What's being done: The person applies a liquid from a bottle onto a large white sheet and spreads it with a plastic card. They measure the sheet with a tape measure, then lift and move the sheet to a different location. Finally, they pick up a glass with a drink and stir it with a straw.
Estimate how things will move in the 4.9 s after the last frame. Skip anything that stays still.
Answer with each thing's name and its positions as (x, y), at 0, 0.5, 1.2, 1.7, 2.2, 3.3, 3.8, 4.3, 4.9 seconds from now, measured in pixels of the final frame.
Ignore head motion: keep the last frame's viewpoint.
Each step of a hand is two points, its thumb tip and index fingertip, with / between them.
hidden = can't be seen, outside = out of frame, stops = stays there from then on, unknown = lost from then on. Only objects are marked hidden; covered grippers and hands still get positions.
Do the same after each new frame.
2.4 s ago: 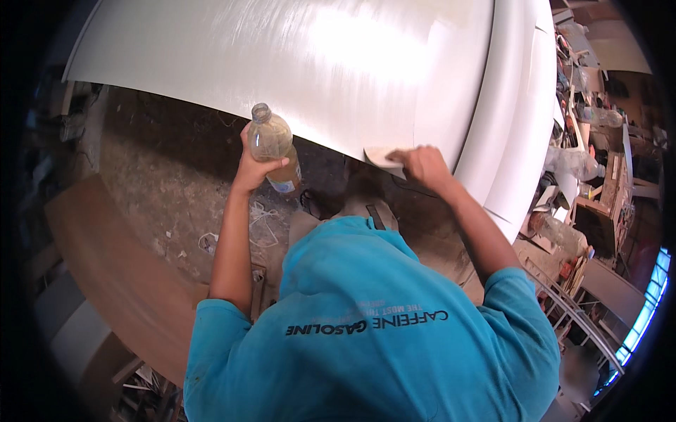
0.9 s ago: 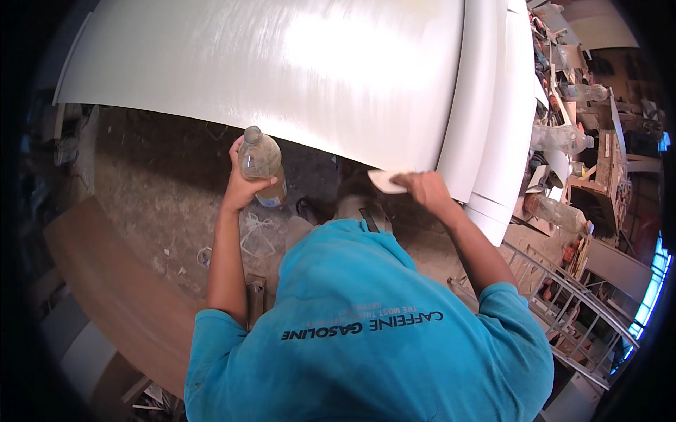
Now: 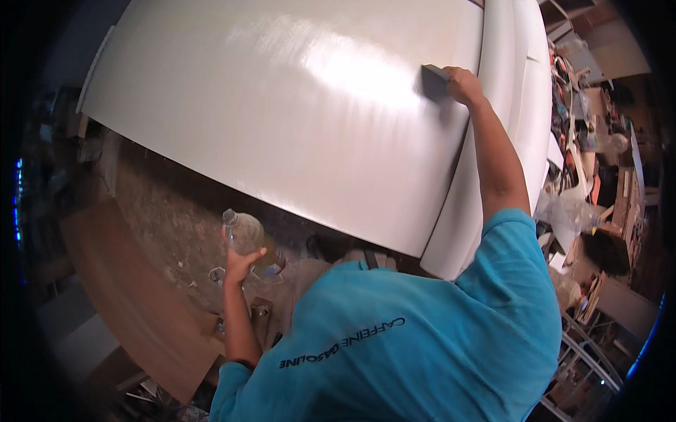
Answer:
plastic bottle of amber glue with a label: (247, 235) (250, 240) (368, 28) (388, 45) (389, 64) (260, 236) (272, 239) (271, 245) (264, 251)
cream plastic spreader card: (435, 80) (380, 263) (465, 188) (481, 167) (484, 98) (407, 131) (375, 240) (430, 94) (441, 63)
left hand: (262, 250)/(244, 225) (264, 257)/(239, 206) (379, 62)/(412, 39) (396, 62)/(417, 40) (395, 82)/(404, 53) (270, 246)/(255, 210) (280, 252)/(272, 214) (281, 259)/(265, 221) (278, 268)/(251, 233)
right hand: (454, 83)/(442, 75) (404, 267)/(391, 255) (462, 199)/(457, 195) (479, 177)/(474, 172) (483, 111)/(481, 102) (423, 137)/(413, 131) (386, 245)/(379, 238) (447, 111)/(436, 94) (457, 65)/(445, 56)

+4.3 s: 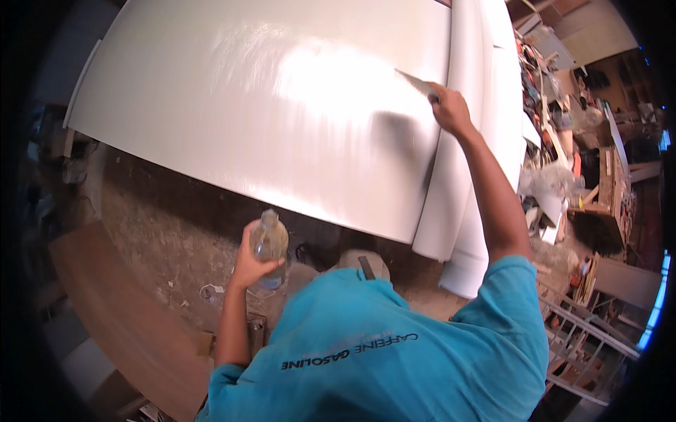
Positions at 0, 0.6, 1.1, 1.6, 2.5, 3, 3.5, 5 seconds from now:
plastic bottle of amber glue with a label: (269, 247) (263, 249) (267, 253) (269, 260) (270, 248) (309, 268) (399, 307) (559, 285)
cream plastic spreader card: (417, 84) (423, 57) (404, 170) (380, 253) (421, 67) (370, 270) (445, 320) (582, 270)
left hand: (281, 261)/(261, 222) (278, 270)/(247, 237) (278, 268)/(259, 220) (281, 280)/(264, 229) (287, 269)/(251, 223) (306, 288)/(305, 233) (389, 327)/(412, 286) (565, 282)/(567, 266)
right hand: (435, 99)/(422, 85) (439, 60)/(426, 53) (425, 178)/(411, 170) (406, 251)/(391, 237) (435, 73)/(426, 65) (390, 279)/(381, 262) (442, 320)/(442, 306) (595, 341)/(597, 347)

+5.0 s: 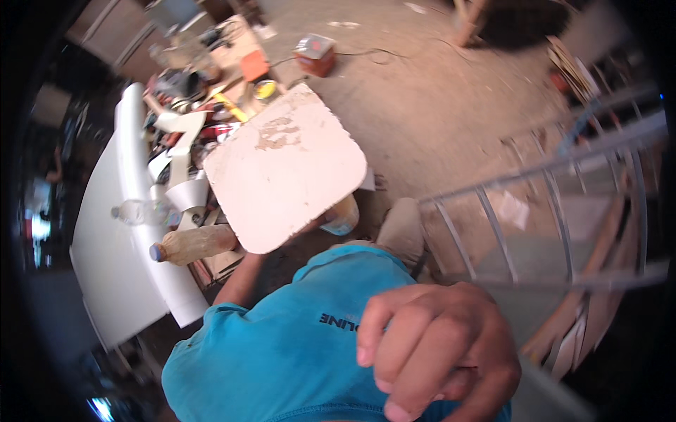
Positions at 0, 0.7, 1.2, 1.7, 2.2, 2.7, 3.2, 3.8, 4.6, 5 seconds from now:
plastic bottle of amber glue with a label: (334, 214) (387, 44) outside outside outside outside (191, 46) (192, 45) hidden hidden
cream plastic spreader card: (285, 169) (387, 9) outside outside outside outside (166, 72) (187, 28) hidden hidden
left hand: (320, 207)/(308, 177) (406, 43)/(372, 29) outside outside outside outside/(217, 1) (183, 60)/(195, 57) (197, 33)/(208, 17) (100, 138)/(95, 146) (56, 168)/(54, 172)
right hand: (418, 401)/outside (465, 79)/(462, 83) (444, 67)/(444, 73) (398, 6)/(400, 10) outside outside (233, 13)/(237, 13) (163, 76)/(164, 74) (132, 149)/(134, 151) (111, 170)/(112, 170)

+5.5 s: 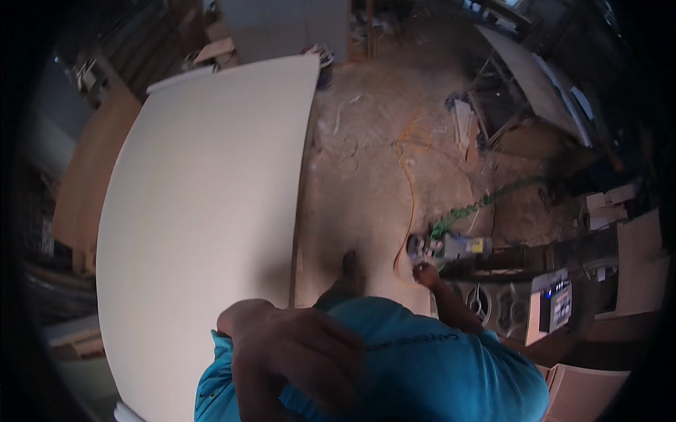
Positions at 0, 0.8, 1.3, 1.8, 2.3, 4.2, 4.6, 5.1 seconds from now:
red and black tape measure with yellow blade: hidden (313, 55) (313, 55) (313, 55) (315, 63) (345, 99) (314, 60) (303, 128)
left hand: outside (364, 99)/(359, 99) (344, 53)/(339, 57) (358, 87)/(372, 98) (345, 55)/(351, 63) (354, 155)/(352, 165) (359, 393)/(367, 384) (272, 279)/(263, 276)
right hand: (409, 270)/(408, 271) (417, 114)/(417, 117) (370, 75)/(370, 77) (333, 59)/(334, 59) (319, 68)/(313, 67) (346, 109)/(338, 126) (308, 75)/(306, 86) (293, 143)/(298, 147)

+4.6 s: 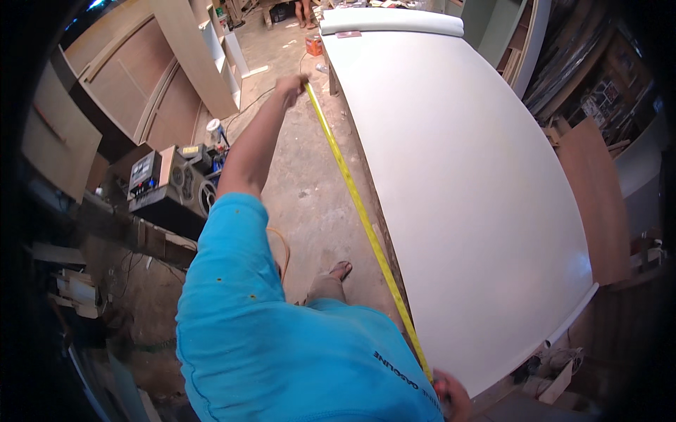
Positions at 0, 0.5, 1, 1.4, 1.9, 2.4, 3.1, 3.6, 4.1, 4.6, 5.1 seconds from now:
red and black tape measure with yellow blade: (440, 396) (415, 279) (420, 293) outside outside (447, 415) (464, 411) outside outside outside (452, 415)
left hand: (310, 72)/(305, 78) (386, 140)/(396, 146) (388, 156)/(394, 166) (335, 87)/(339, 90) (386, 133)/(390, 135) (385, 131)/(388, 131) (370, 152)/(367, 154) (372, 149)/(377, 149) (378, 153)/(383, 156) (391, 175)/(394, 174) (368, 155)/(367, 151)
right hand: (440, 377)/(436, 369) (420, 269)/(414, 273) (422, 286)/(422, 281) outside outside (443, 415)/(438, 414) (455, 414)/(457, 406) outside/(457, 415) outside/(457, 418) outside (454, 410)/(454, 407)

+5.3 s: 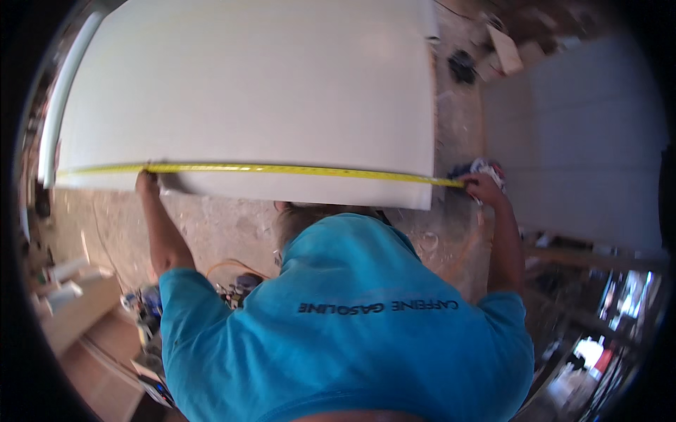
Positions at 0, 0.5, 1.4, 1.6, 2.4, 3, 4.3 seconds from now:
red and black tape measure with yellow blade: (470, 185) (468, 183) (463, 185) (458, 174) (440, 169) (217, 234) (85, 241)
left hand: (144, 163)/(147, 161) (142, 167)/(144, 161) (144, 161)/(146, 156) (138, 172)/(144, 167) (109, 165)/(114, 154) (162, 219)/(171, 211) (84, 241)/(87, 236)
right hand: (470, 189)/(460, 181) (468, 188)/(458, 179) (463, 189)/(454, 179) (455, 175)/(449, 169) (436, 169)/(423, 153) (197, 235)/(205, 218) (79, 246)/(81, 238)

